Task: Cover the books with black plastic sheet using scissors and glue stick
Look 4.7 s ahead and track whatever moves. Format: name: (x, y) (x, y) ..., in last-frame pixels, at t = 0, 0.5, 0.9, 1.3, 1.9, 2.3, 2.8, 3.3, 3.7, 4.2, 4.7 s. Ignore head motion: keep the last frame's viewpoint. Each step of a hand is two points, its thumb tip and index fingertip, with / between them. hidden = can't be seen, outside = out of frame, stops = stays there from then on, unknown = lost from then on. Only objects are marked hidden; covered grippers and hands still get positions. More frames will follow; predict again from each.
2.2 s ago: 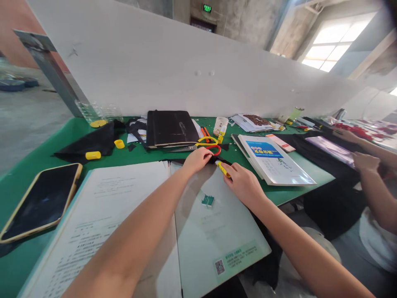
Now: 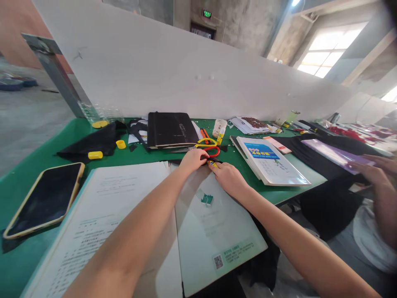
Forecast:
yellow and white glue stick: (215, 166) (215, 166) (214, 165) (215, 165) (216, 165) (215, 167) (209, 167) (220, 169) (239, 161) (221, 167) (213, 171)
large black plastic sheet: (256, 222) (257, 223) (257, 225) (258, 226) (258, 226) (258, 228) (259, 224) (255, 219) (246, 201) (254, 214) (256, 221)
right hand: (217, 172)/(210, 166) (218, 172)/(211, 168) (217, 172)/(211, 168) (218, 172)/(212, 168) (219, 172)/(213, 166) (218, 174)/(213, 169) (214, 178)/(210, 173) (230, 180)/(217, 173) (244, 163)/(243, 158) (219, 169)/(221, 163) (217, 175)/(212, 168)

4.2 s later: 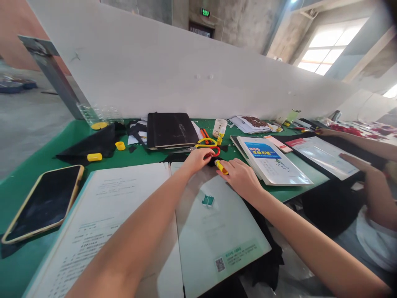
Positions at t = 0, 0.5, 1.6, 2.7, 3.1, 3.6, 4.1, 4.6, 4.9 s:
yellow and white glue stick: (221, 168) (213, 172) (215, 168) (240, 154) stops
large black plastic sheet: (256, 215) (258, 223) (254, 215) (251, 197) (253, 202) (252, 204) (253, 205) (251, 207) (251, 209)
left hand: (210, 157)/(215, 155) (208, 157)/(214, 155) (208, 158)/(214, 158) (212, 156)/(215, 153) (209, 157)/(214, 153) (207, 159)/(209, 158) (214, 165)/(212, 165) (213, 169)/(219, 162) (218, 172)/(218, 169)
right hand: (220, 170)/(221, 164) (218, 176)/(212, 168) (222, 174)/(214, 169) (238, 163)/(239, 158) (240, 164)/(244, 159) (239, 172)/(240, 173) (228, 163)/(227, 166) (225, 160)/(225, 156) (223, 160)/(219, 157)

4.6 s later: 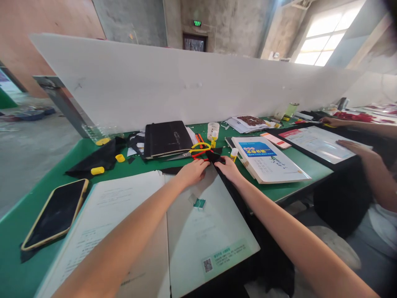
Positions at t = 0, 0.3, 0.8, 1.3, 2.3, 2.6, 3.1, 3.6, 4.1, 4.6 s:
large black plastic sheet: (243, 207) (244, 209) (243, 210) (241, 207) (242, 197) (240, 196) (239, 196) (240, 197) (245, 207) (244, 208)
left hand: (204, 173)/(210, 165) (210, 175)/(210, 172) (205, 181)/(204, 181) (178, 174)/(180, 176) (200, 168)/(201, 166) (205, 169)/(206, 162) (206, 170)/(211, 166) (205, 170)/(216, 167) (206, 173)/(208, 173) (187, 166)/(190, 158)
right hand: (216, 162)/(217, 158) (214, 163)/(211, 160) (206, 177)/(205, 167) (206, 173)/(210, 162) (219, 156)/(216, 158) (222, 156)/(219, 157) (217, 162)/(218, 160) (217, 155)/(217, 155) (215, 162)/(210, 161) (217, 161)/(216, 159)

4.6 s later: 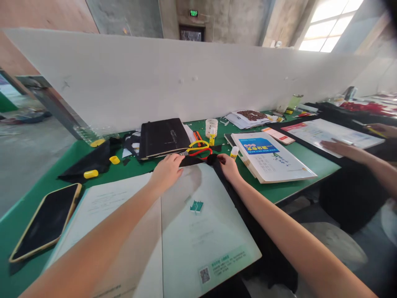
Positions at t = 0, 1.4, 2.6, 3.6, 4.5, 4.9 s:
large black plastic sheet: (244, 210) (238, 198) (245, 212) (246, 207) (247, 214) (245, 217)
left hand: (182, 167)/(186, 158) (177, 173)/(182, 171) (200, 170)/(208, 169) (212, 169)/(212, 165) stops
right hand: (215, 161)/(214, 158) (206, 161)/(205, 163) (215, 173)/(211, 170) (247, 176)/(241, 175) (219, 172)/(216, 172) (212, 166)/(207, 161)

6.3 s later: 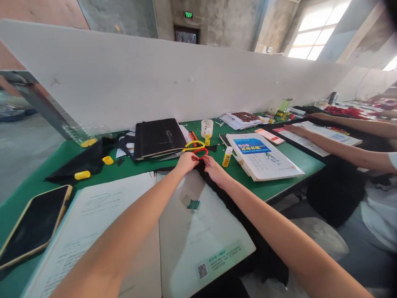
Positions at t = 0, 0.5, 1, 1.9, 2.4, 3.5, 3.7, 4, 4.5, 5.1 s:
yellow and white glue stick: (227, 156) (227, 156) (227, 156) (227, 156) (227, 156) (227, 156) (227, 156) (227, 156) (218, 148) (200, 153)
large black plastic sheet: (236, 210) (236, 212) (237, 213) (234, 216) (231, 213) (231, 210) (230, 209) (226, 203) (227, 206) (223, 210)
left hand: (199, 163)/(200, 161) (197, 163)/(197, 158) (186, 180)/(187, 169) (188, 189)/(186, 174) (189, 186)/(187, 175) (188, 173)/(194, 164) (188, 173)/(193, 167) (189, 172)/(192, 168) (197, 175)/(190, 167) (196, 176)/(189, 166)
right hand: (206, 170)/(201, 157) (200, 172)/(197, 162) (198, 174)/(197, 164) (185, 175)/(191, 166) unknown

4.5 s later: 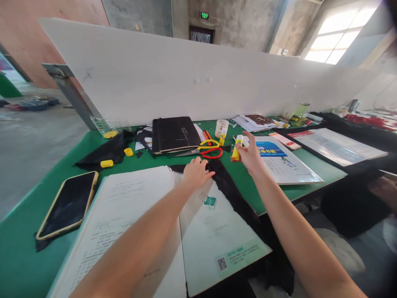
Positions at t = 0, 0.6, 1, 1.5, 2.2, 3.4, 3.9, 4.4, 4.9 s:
yellow and white glue stick: (237, 148) (217, 151) (208, 155) (217, 150) (211, 152) (219, 149) (216, 147) (211, 149) (217, 149)
large black plastic sheet: (243, 205) (238, 209) (238, 207) (235, 202) (235, 205) (238, 207) (236, 204) (244, 204) (242, 206)
left hand: (214, 173)/(207, 165) (213, 174)/(205, 164) (211, 173)/(202, 162) (217, 181)/(204, 163) (208, 174)/(208, 174) (215, 181)/(216, 178) (213, 180)/(213, 178) (216, 182)/(218, 173) (215, 183)/(217, 173)
right hand: (237, 144)/(241, 135) (213, 150)/(215, 158) (202, 156)/(207, 160) (213, 147)/(213, 155) (206, 153)/(209, 158) (216, 145)/(213, 153) (210, 147)/(211, 152) (205, 147)/(206, 151) (215, 147)/(212, 147)

